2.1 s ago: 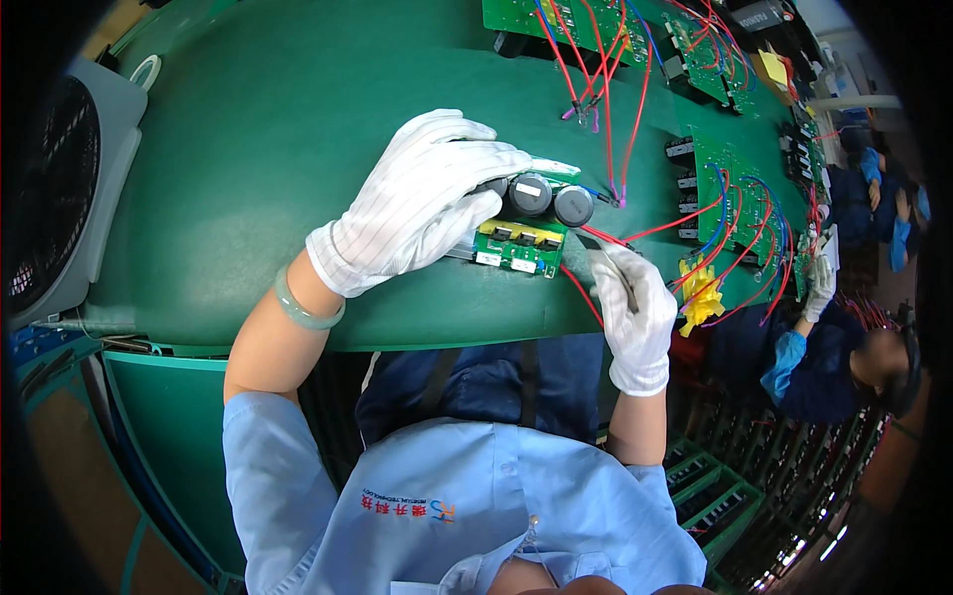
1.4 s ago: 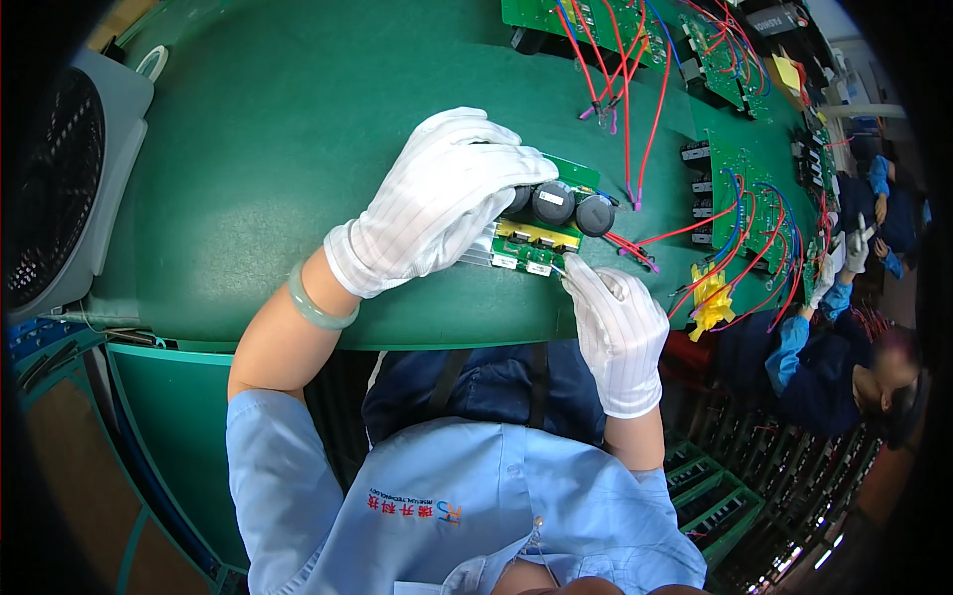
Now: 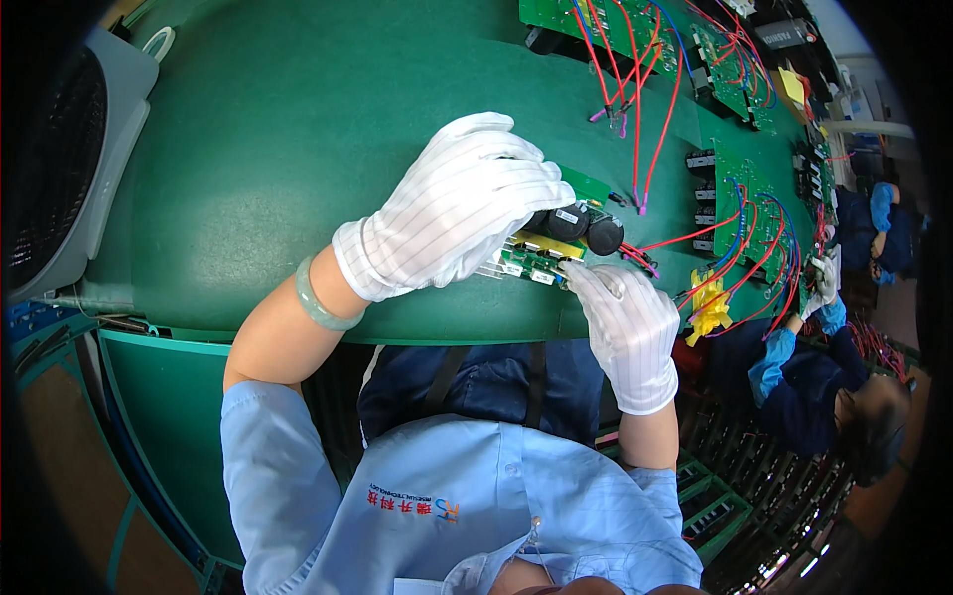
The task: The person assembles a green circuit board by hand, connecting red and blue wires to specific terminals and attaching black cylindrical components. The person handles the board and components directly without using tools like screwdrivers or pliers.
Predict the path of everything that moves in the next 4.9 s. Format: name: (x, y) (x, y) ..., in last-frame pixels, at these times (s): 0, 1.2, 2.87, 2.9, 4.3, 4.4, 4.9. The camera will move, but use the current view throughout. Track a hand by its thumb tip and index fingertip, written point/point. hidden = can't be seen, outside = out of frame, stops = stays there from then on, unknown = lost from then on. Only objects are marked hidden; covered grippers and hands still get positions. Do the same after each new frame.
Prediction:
green circuit board with black capacitors and wires: (548, 226) (541, 219) (570, 198) (567, 200) (651, 288) (601, 282) (529, 276)
small flat metal tool: hidden (592, 276) hidden hidden (670, 331) (661, 334) (621, 346)
left hand: (523, 209)/(564, 190) (509, 193)/(546, 175) (491, 161)/(542, 126) (499, 156)/(555, 129) (536, 453)/(558, 437) (495, 412)/(496, 389) (547, 235)/(554, 211)
right hand: (593, 298)/(578, 261) (587, 305)/(585, 256) (590, 252)/(623, 232) (593, 259)/(628, 252) (658, 339)/(702, 320) (620, 321)/(667, 290) (612, 341)/(640, 292)

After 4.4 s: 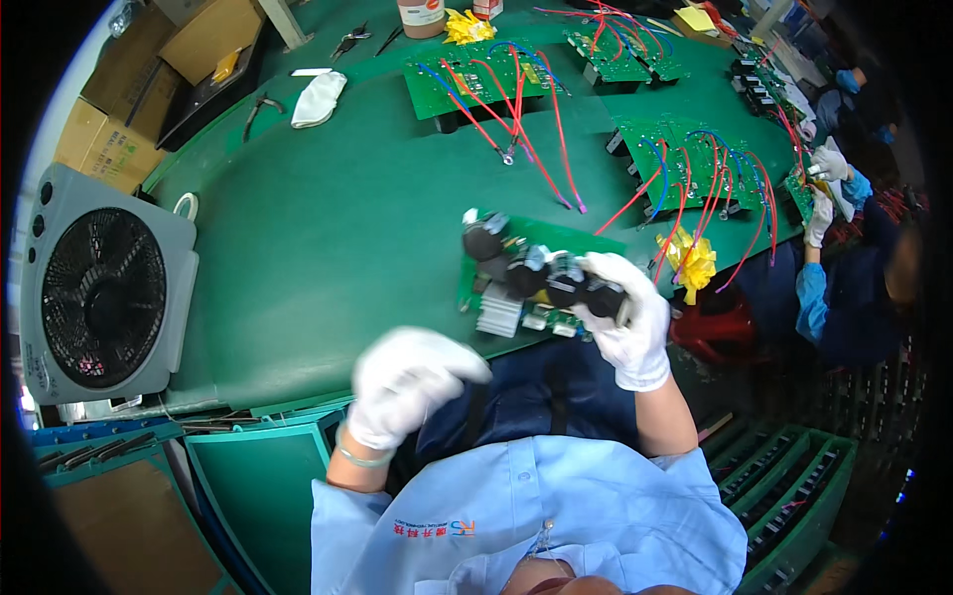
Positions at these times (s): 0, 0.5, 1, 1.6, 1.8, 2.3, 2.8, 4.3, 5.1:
green circuit board with black capacitors and wires: (539, 278) (485, 297) (484, 297) (485, 292) (486, 292) (485, 292) (483, 293) (487, 296) (720, 323)
small flat metal tool: (614, 297) (589, 324) (567, 347) (559, 338) (555, 337) (554, 337) (564, 332) (518, 315) hidden
left hand: (460, 391)/(465, 378) (485, 262)/(485, 243) (470, 262)/(470, 259) (472, 268)/(468, 263) (470, 269)/(468, 265) (471, 271)/(469, 269) (467, 279)/(471, 274) (462, 268)/(467, 264) (408, 201)/(424, 198)
right hand: (576, 303)/(594, 259) (582, 324)/(596, 275) (561, 355)/(557, 331) (569, 347)/(558, 322) (566, 346)/(554, 322) (567, 347)/(554, 324) (565, 347)/(554, 322) (538, 309)/(523, 268) (665, 320)/(663, 295)

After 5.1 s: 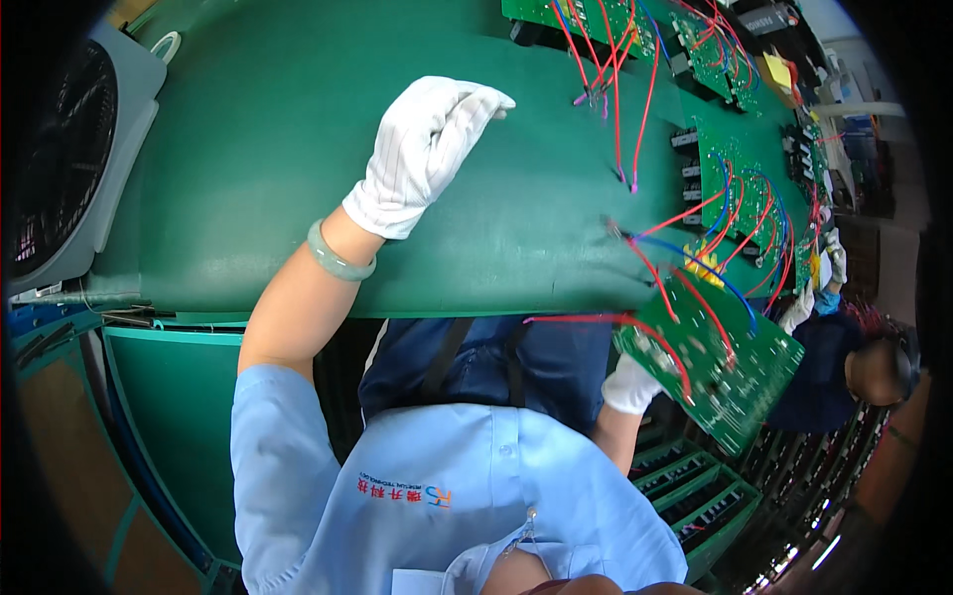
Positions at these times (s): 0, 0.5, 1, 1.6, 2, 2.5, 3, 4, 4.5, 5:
green circuit board with black capacitors and wires: (712, 357) (684, 278) (504, 226) (514, 222) (516, 213) (518, 215) stops
small flat metal tool: hidden hidden (578, 258) (689, 330) (624, 311) (546, 288) (545, 289) (502, 312) (512, 333) (503, 342)
left hand: (477, 99)/(490, 105) (496, 109)/(514, 118) (510, 191)/(523, 142) (509, 163)/(508, 141) (502, 154)/(501, 132) (499, 164)/(502, 143) (501, 167)/(503, 146) (498, 168)/(500, 147) (492, 164)/(496, 146) (492, 172)/(498, 155)
right hand: (664, 332)/(667, 306) (640, 311)/(658, 292) (530, 262)/(569, 206) (666, 326)/(674, 275) (595, 305)/(596, 269) (567, 310)/(567, 273) (569, 316)/(567, 276) (510, 329)/(509, 300) (524, 341)/(522, 316) (534, 348)/(530, 326)

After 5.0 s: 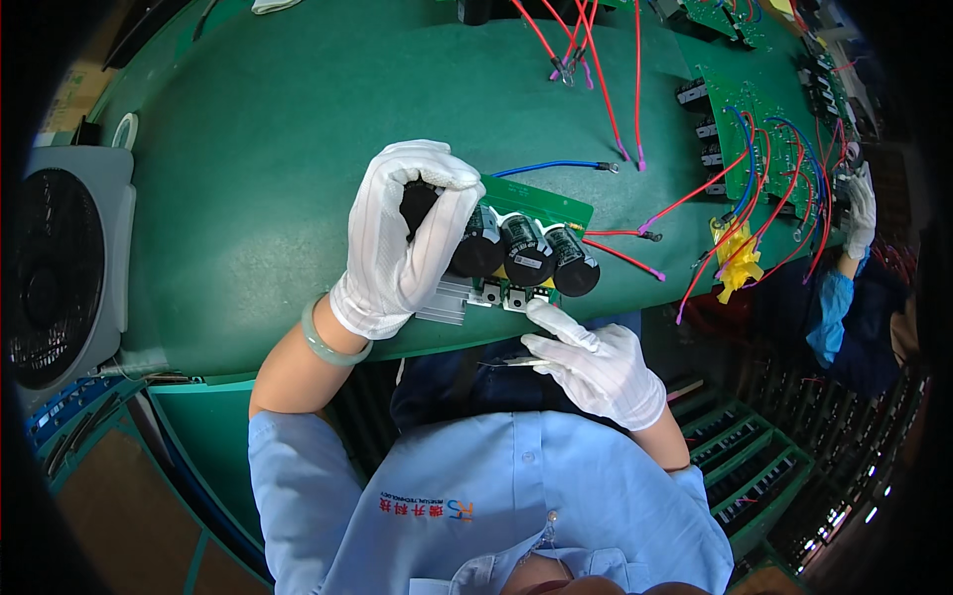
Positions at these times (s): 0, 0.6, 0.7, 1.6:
small flat metal tool: (515, 361) (600, 293) (596, 283) hidden
right hand: (550, 361)/(541, 342) (598, 311)/(608, 288) (584, 299)/(604, 272) (577, 298)/(577, 281)

